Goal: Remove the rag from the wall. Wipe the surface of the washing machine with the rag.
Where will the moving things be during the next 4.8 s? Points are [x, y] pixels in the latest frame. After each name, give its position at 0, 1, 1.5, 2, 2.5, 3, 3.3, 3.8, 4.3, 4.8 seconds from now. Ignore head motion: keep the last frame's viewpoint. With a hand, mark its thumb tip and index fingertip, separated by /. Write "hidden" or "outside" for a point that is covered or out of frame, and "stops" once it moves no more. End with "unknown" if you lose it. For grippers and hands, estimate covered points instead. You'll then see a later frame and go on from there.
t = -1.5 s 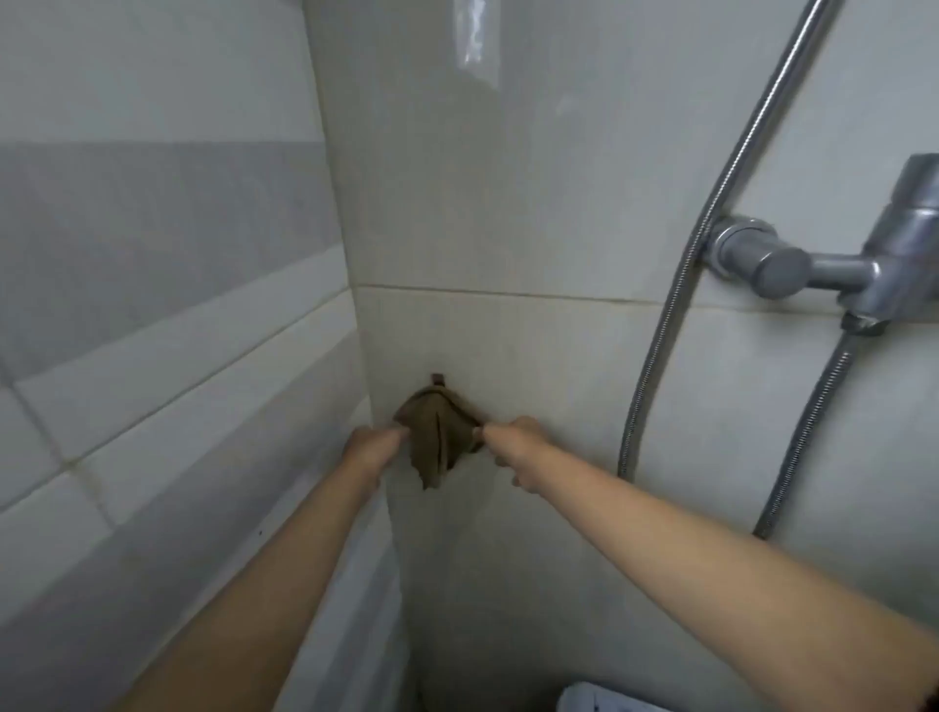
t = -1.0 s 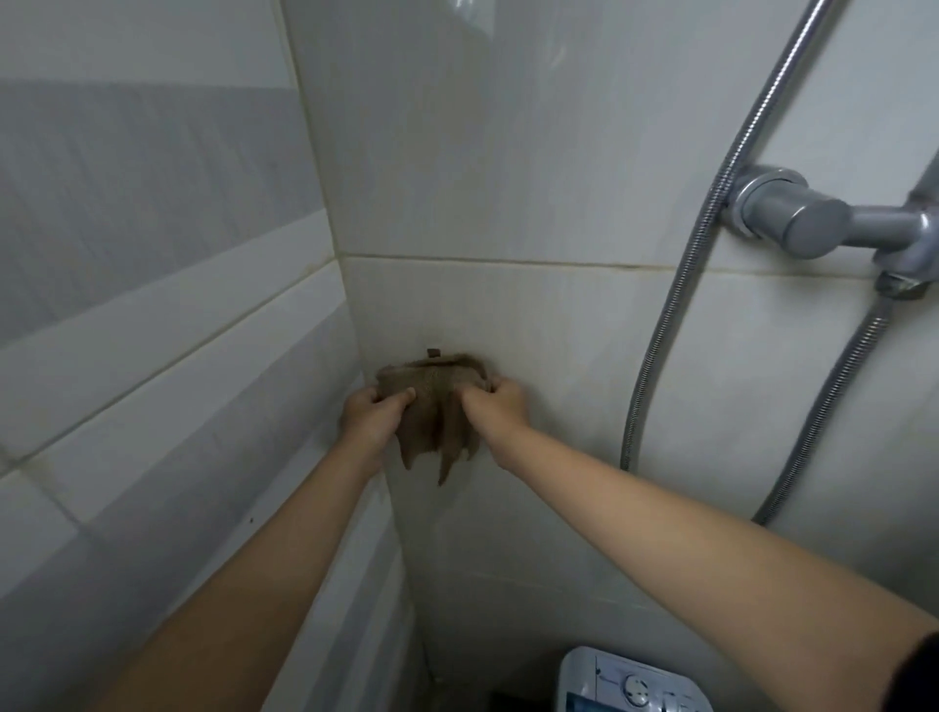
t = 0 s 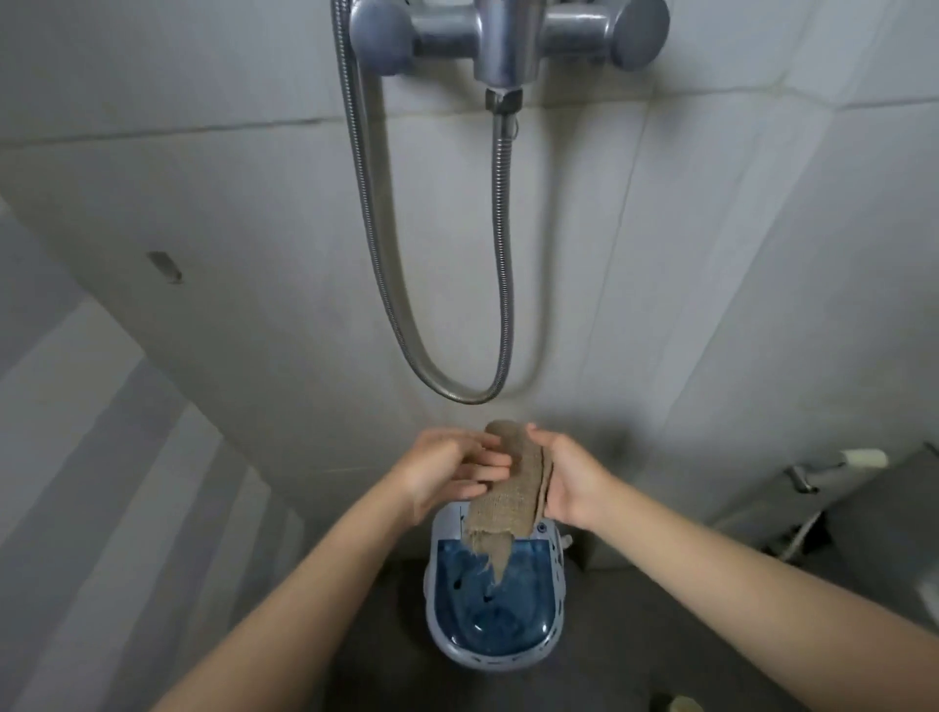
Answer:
brown rag: [509, 493] [522, 512] [510, 581] [465, 530] [444, 529] [430, 596] [438, 645] [476, 666] [518, 671] [540, 525]
left hand: [477, 449]/[498, 445] [514, 512]/[520, 503] [502, 566]/[508, 558] [440, 660]/[420, 567] [447, 665]/[435, 574] [452, 660]/[439, 576] [450, 662]/[432, 572] [452, 656]/[434, 572] [454, 655]/[429, 572] [466, 663]/[440, 572]
right hand: [525, 430]/[498, 442] [541, 523]/[515, 498] [507, 591]/[512, 576] [477, 542]/[469, 532] [458, 544]/[447, 522] [455, 613]/[425, 584] [455, 650]/[427, 626] [506, 666]/[467, 657] [550, 669]/[510, 664] [547, 539]/[539, 519]

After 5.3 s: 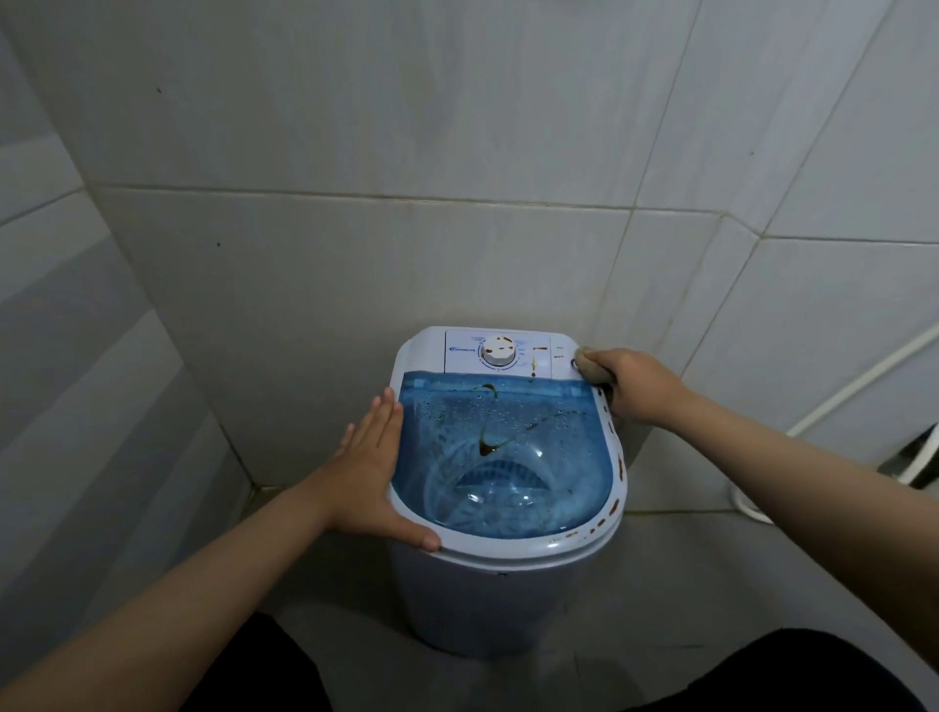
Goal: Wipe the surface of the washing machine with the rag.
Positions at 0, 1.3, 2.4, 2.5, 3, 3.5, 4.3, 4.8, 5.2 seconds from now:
brown rag: [593, 368] [573, 510] [534, 348] [535, 361] [528, 321] [494, 346] [438, 330] [459, 376] [540, 384]
right hand: [600, 394]/[581, 360] [563, 558]/[554, 524] [562, 370]/[537, 330] [564, 384]/[536, 350] [551, 337]/[528, 323] [527, 364]/[490, 326] [463, 353]/[431, 318] [500, 391]/[447, 370] [573, 397]/[536, 383]

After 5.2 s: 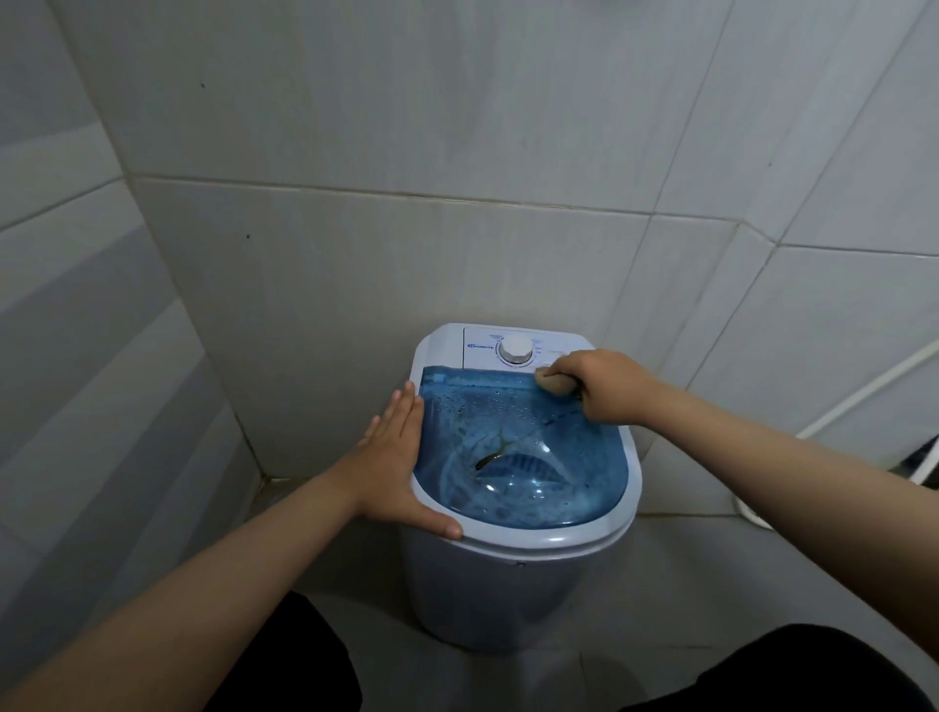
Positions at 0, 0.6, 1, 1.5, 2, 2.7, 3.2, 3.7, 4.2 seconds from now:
brown rag: [558, 382] [485, 434] [494, 466] [545, 466] [573, 366] [576, 473] [455, 385] [463, 473] [537, 475]
right hand: [590, 395]/[553, 381] [526, 455]/[469, 423] [524, 476]/[478, 468] [574, 473]/[527, 469] [599, 390]/[572, 376] [602, 523]/[572, 451] [494, 408]/[460, 379] [495, 488]/[442, 454] [576, 471]/[517, 471]

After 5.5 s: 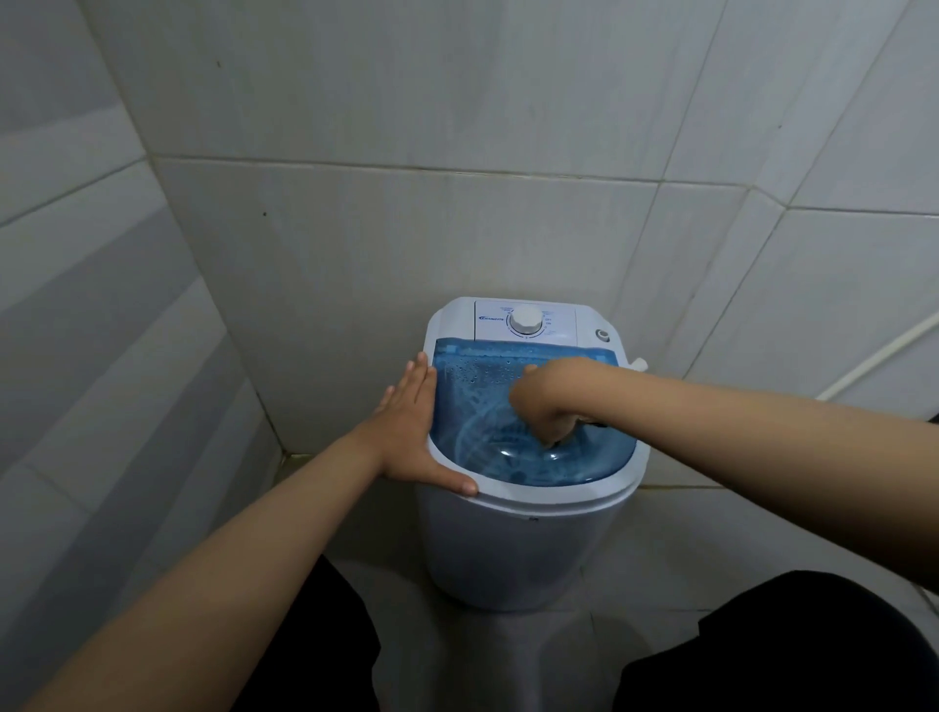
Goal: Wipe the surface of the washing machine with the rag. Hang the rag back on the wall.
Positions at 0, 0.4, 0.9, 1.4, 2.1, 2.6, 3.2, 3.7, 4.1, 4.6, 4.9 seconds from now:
brown rag: [558, 427] [499, 445] [582, 447] [544, 424] [519, 418] [546, 414] [562, 417] [565, 437] [581, 318] [627, 166] outside
left hand: [479, 488]/[436, 358] [479, 489]/[434, 358] [479, 488]/[439, 357] [479, 488]/[436, 357] [479, 487]/[438, 359] [480, 489]/[439, 358] [478, 488]/[439, 357] [509, 468]/[470, 340] [552, 323]/[552, 316] [614, 150]/[603, 160] outside
right hand: [545, 433]/[563, 423] [523, 447]/[488, 444] [610, 445]/[566, 451] [578, 439]/[534, 443] [552, 429]/[509, 433] [578, 421]/[542, 432] [597, 445]/[552, 386] [568, 432]/[565, 410] [591, 296]/[602, 296] [610, 168]/[609, 175] outside

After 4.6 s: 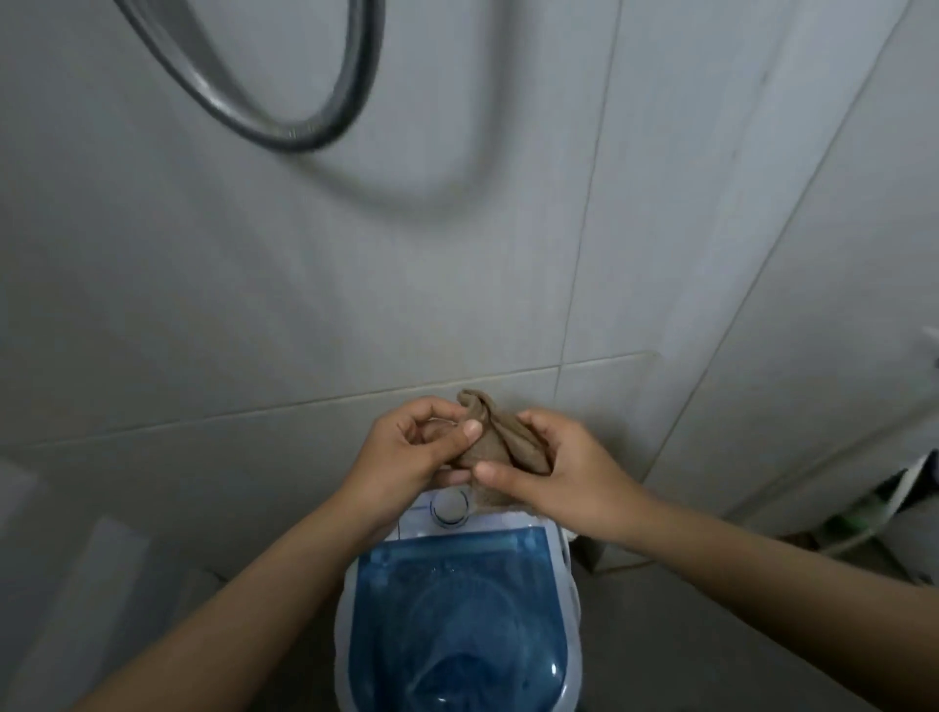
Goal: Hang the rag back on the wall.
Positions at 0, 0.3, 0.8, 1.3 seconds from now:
brown rag: [497, 440] [584, 297] hidden hidden
left hand: [479, 430]/[473, 424] [499, 255]/[506, 252] unknown
right hand: [473, 465]/[482, 440] [599, 254]/[607, 279] unknown

